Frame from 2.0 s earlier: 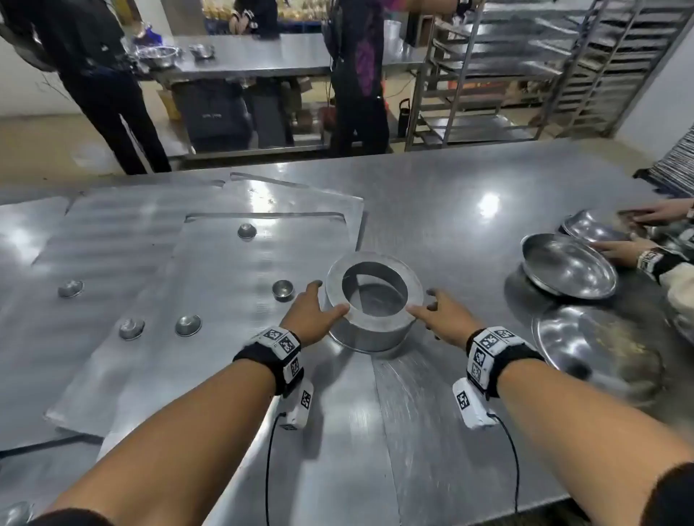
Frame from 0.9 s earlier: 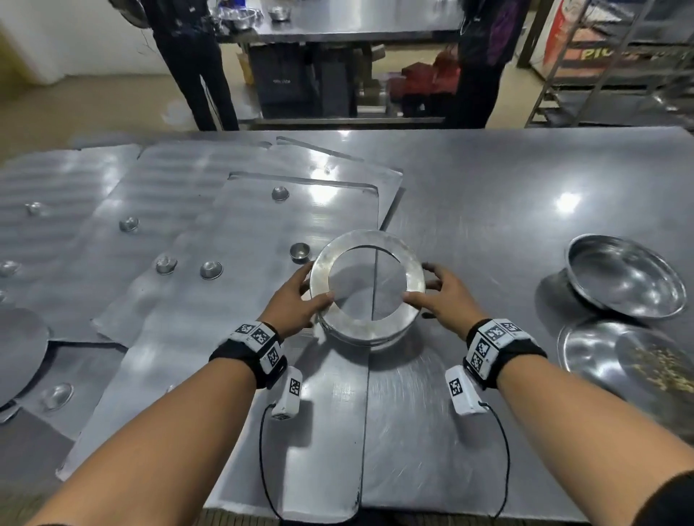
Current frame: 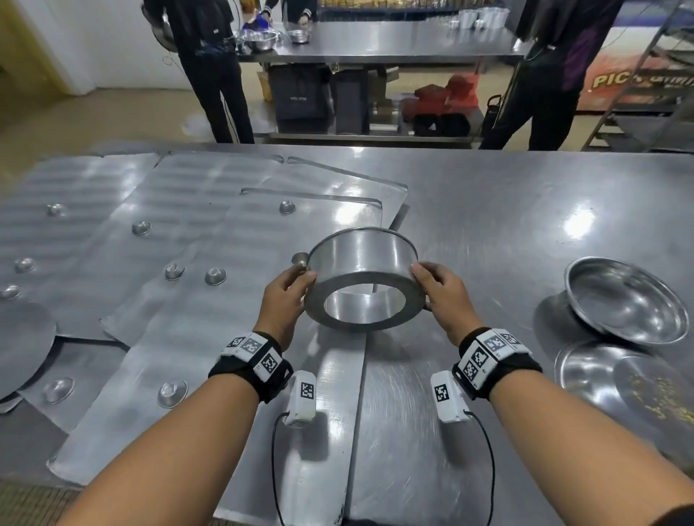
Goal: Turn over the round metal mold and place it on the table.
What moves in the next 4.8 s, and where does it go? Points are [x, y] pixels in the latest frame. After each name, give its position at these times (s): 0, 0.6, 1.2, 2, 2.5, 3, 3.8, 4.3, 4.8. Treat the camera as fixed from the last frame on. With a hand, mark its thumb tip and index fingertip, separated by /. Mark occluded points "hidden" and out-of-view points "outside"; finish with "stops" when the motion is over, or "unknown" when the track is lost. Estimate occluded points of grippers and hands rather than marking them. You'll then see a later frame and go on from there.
round metal ring mold: [363, 279] [361, 305] [343, 313] [350, 319] [403, 313] stops
flat round metal disc: [20, 345] [20, 345] [20, 345] [20, 345] [20, 345] [20, 345] [24, 357] [0, 339] outside
left hand: [313, 273]/[315, 267] [302, 274]/[313, 282] [303, 331]/[291, 301] [286, 338]/[277, 325] [101, 337]/[104, 336] outside outside outside outside
right hand: [414, 261]/[411, 265] [410, 266]/[416, 282] [381, 330]/[393, 300] [363, 316]/[376, 291] [128, 319]/[139, 303] [27, 348]/[46, 337] [40, 354]/[55, 342] [17, 324]/[30, 326] [8, 290]/[15, 309]

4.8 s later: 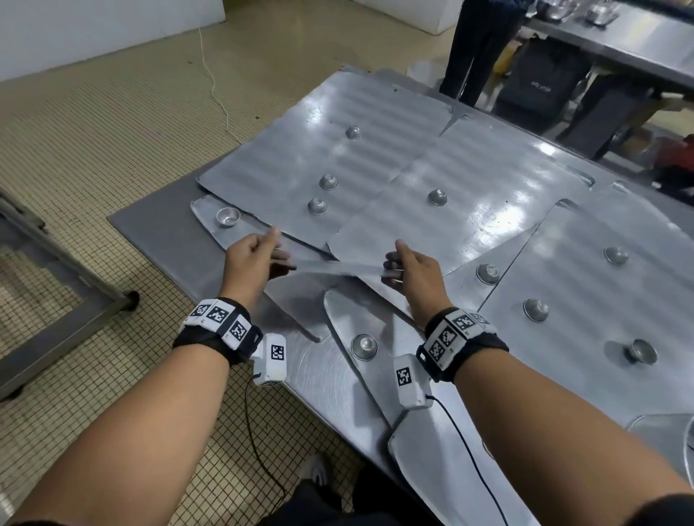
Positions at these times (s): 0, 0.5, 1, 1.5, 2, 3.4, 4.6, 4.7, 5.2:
round metal ring mold: [666, 439] [666, 439] [666, 439] [666, 439] [666, 439] [603, 430] outside outside outside
flat round metal disc: [334, 268] [338, 297] [374, 293] [516, 323] outside outside outside outside outside
left hand: [277, 227]/[281, 247] [300, 281]/[300, 265] [338, 269]/[333, 250] [479, 289]/[478, 267] outside outside outside outside outside
right hand: [396, 242]/[386, 261] [383, 290]/[391, 272] [421, 291]/[426, 269] [570, 344]/[583, 306] outside outside outside outside outside

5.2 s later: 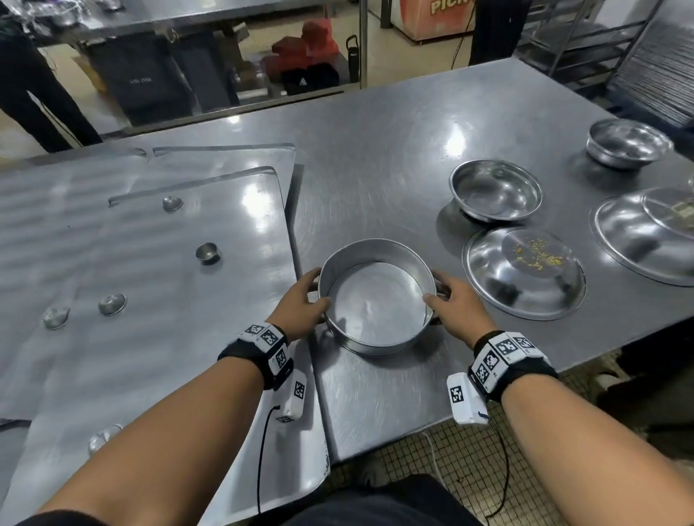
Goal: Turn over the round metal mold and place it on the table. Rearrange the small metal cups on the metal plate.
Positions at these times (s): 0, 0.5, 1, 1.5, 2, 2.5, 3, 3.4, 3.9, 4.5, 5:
flat round metal disc: [376, 303] [386, 292] stops
small metal cup: outside outside outside outside outside outside outside outside outside outside [40, 391]
small metal cup: [104, 439] [104, 439] [104, 439] [104, 439] [105, 443] [108, 402] [87, 414] [69, 416] [64, 422] [82, 414] [137, 373]
left hand: [330, 299]/[327, 267] [329, 289]/[316, 267] [231, 308]/[228, 302] [62, 408]/[62, 407] outside outside outside outside outside outside [39, 409]/[32, 375]
right hand: [425, 297]/[422, 270] [414, 274]/[420, 257] [298, 265]/[297, 254] [147, 348]/[148, 335] [76, 457]/[73, 431] [73, 426]/[84, 406] [58, 442]/[73, 412] [33, 445]/[51, 409] [36, 449]/[47, 422] [50, 444]/[61, 409] [110, 399]/[123, 363]

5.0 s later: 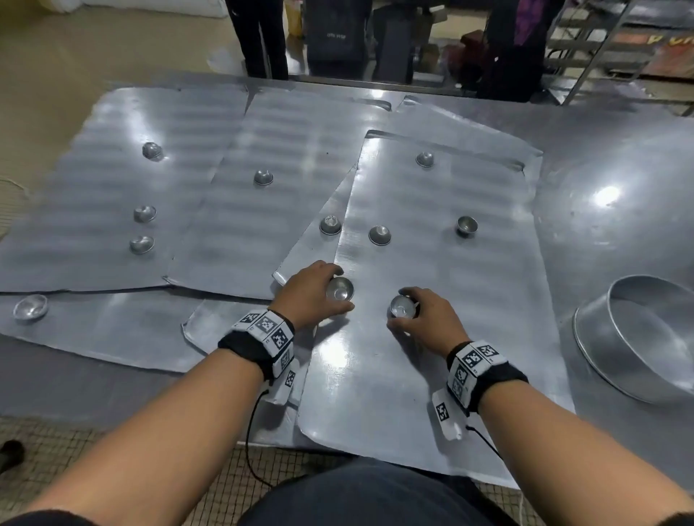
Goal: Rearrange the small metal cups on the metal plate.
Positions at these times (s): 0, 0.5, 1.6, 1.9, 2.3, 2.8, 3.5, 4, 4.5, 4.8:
small metal cup: [339, 290] [362, 280] [363, 283] [363, 283] [363, 283] [363, 283] [363, 283] [363, 283] [363, 283] hidden
small metal cup: [402, 308] [412, 290] [407, 286] [407, 286] [407, 286] [407, 286] [407, 286] [407, 286] [407, 286] hidden
small metal cup: [330, 224] [330, 224] [330, 224] [333, 227] [333, 237] [333, 242] [328, 242] [326, 247] [357, 252] [364, 274]
small metal cup: [380, 235] [380, 235] [380, 235] [380, 235] [392, 235] [403, 236] [415, 243] [419, 248] [419, 259] [413, 279]
left hand: [353, 306]/[341, 274] [374, 293]/[372, 269] [355, 242]/[346, 224] [342, 234]/[340, 208] [338, 239]/[334, 224] [339, 241]/[332, 231] [338, 244]/[326, 236] [342, 254]/[325, 228] [377, 266]/[368, 240] [380, 288]/[375, 262]
right hand: [390, 322]/[397, 294] [401, 303]/[409, 275] [405, 247]/[408, 235] [392, 230]/[389, 210] [390, 242]/[391, 227] [395, 241]/[401, 225] [407, 249]/[416, 242] [409, 254]/[418, 232] [404, 270]/[415, 249] [403, 289]/[409, 264]

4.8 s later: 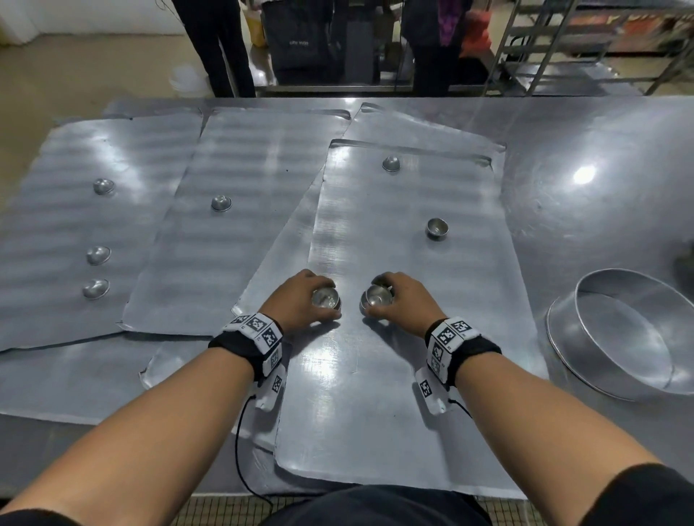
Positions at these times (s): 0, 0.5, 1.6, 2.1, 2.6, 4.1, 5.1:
small metal cup: [325, 298] [338, 291] [353, 265] [353, 271] stops
small metal cup: [377, 297] [386, 288] [403, 265] [400, 273] stops
small metal cup: [391, 164] [391, 164] [391, 164] [391, 164] [391, 164] [376, 207] [353, 229]
left hand: [341, 314]/[335, 285] [354, 304]/[343, 273] [375, 267]/[358, 241] [385, 208]/[376, 188] [395, 181]/[394, 154] [393, 209]/[388, 195] [377, 231]/[364, 217]
right hand: [366, 310]/[372, 282] [376, 299]/[383, 271] [393, 261]/[404, 245] [433, 232]/[453, 212] [431, 230]/[445, 213] [430, 234]/[442, 219] [423, 233]/[429, 222]

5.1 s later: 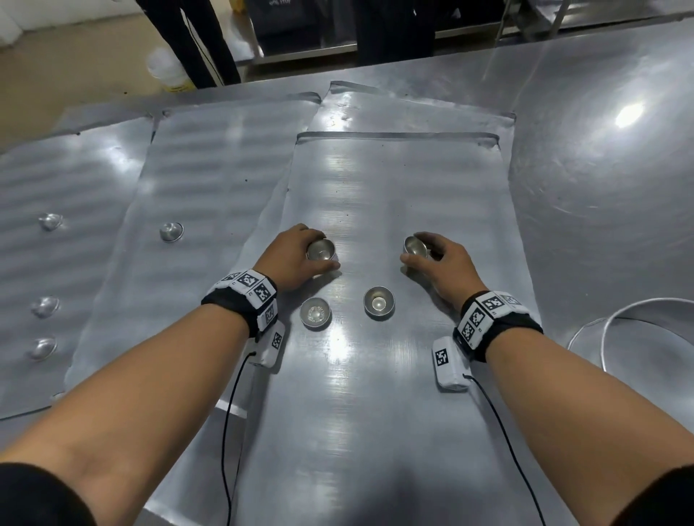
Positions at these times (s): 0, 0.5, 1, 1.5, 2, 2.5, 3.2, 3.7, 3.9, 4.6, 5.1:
small metal cup: [320, 252] [309, 292] [311, 309] [303, 325] [207, 358] [79, 427] outside outside outside outside outside
small metal cup: [416, 247] [383, 289] [379, 314] [377, 328] [287, 346] [151, 393] [50, 444] [22, 435] [34, 435] stops
left hand: [339, 264]/[326, 243] [327, 307]/[319, 282] [326, 327]/[322, 301] [317, 345]/[310, 317] [227, 383]/[203, 353] [106, 444]/[87, 414] [10, 509]/outside outside outside outside outside
right hand: [397, 262]/[409, 241] [363, 303]/[377, 274] [363, 336]/[371, 298] [362, 348]/[372, 309] [268, 373]/[282, 335] [133, 423]/[142, 384] [33, 474]/[47, 431] [1, 461]/[22, 424] [13, 456]/[32, 426] [2, 465]/[31, 414] outside/[9, 360]

